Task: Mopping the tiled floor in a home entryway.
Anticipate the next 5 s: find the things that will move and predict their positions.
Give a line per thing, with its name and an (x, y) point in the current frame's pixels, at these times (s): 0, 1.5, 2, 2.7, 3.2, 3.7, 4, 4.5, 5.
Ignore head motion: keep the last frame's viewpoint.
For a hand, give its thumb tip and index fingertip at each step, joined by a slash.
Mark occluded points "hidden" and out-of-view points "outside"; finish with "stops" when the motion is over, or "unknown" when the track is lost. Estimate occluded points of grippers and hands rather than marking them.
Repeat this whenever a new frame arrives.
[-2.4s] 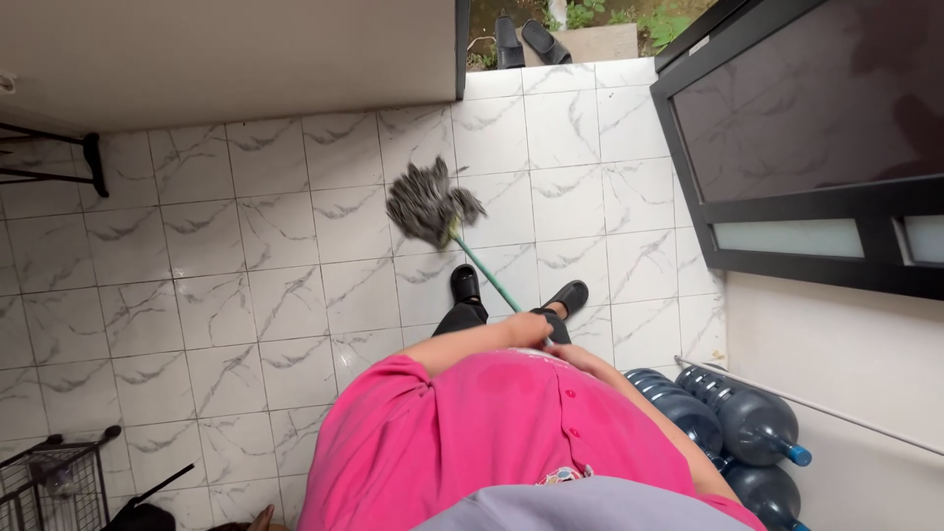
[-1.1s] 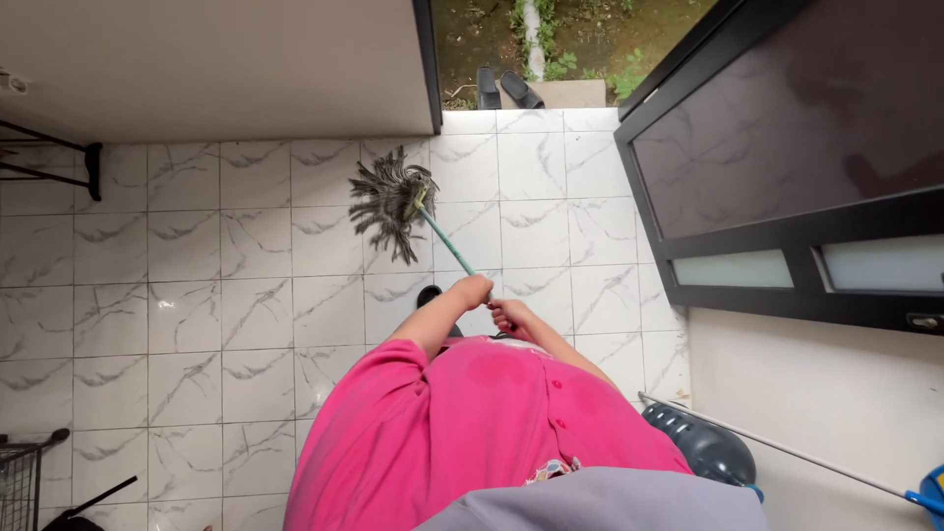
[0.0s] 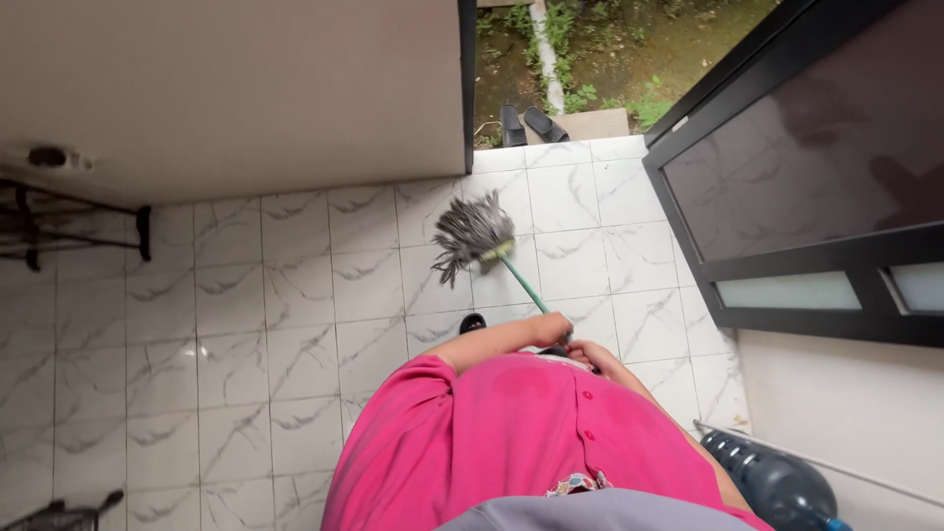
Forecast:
grey string mop with green handle: (499, 257) (547, 221) (560, 217) (598, 189) (630, 201) (653, 189) (671, 258) (689, 263) (719, 360)
left hand: (560, 340)/(561, 338) (582, 331)/(583, 332) (594, 309)/(594, 310) (620, 295)/(620, 295) (636, 321)/(641, 324) (641, 302)/(642, 300) (664, 387)/(659, 388) (667, 373)/(669, 375) (676, 458)/(680, 463)
right hand: (565, 342)/(574, 347) (586, 335)/(586, 337) (594, 315)/(595, 319) (622, 299)/(629, 307) (648, 326)/(654, 338) (653, 306)/(660, 313) (671, 395)/(678, 408) (672, 381)/(678, 392) (682, 462)/(686, 479)

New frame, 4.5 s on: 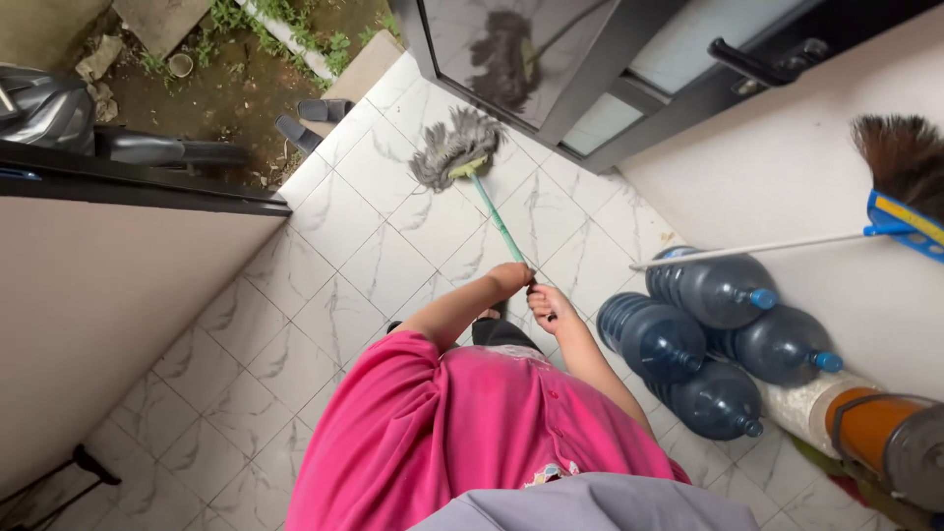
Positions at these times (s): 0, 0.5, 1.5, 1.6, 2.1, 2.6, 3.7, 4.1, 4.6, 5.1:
grey string mop with green handle: (470, 171) (561, 234) (498, 207) (496, 221) (447, 255) (428, 293) (366, 335) (319, 373) (345, 373) (329, 360)
left hand: (523, 283)/(528, 281) (575, 347)/(583, 348) (539, 331)/(542, 330) (539, 346)/(547, 341) (522, 329)/(527, 325) (524, 353)/(534, 342) (472, 368)/(472, 361) (448, 363)/(449, 363) (460, 375)/(462, 375) (450, 367)/(452, 366)
right hand: (531, 287)/(538, 294) (579, 350)/(585, 366) (544, 336)/(542, 344) (543, 345)/(546, 359) (530, 331)/(535, 339) (530, 369)/(532, 377) (494, 369)/(510, 368) (461, 374)/(474, 375) (469, 392)/(473, 387) (456, 381)/(461, 387)

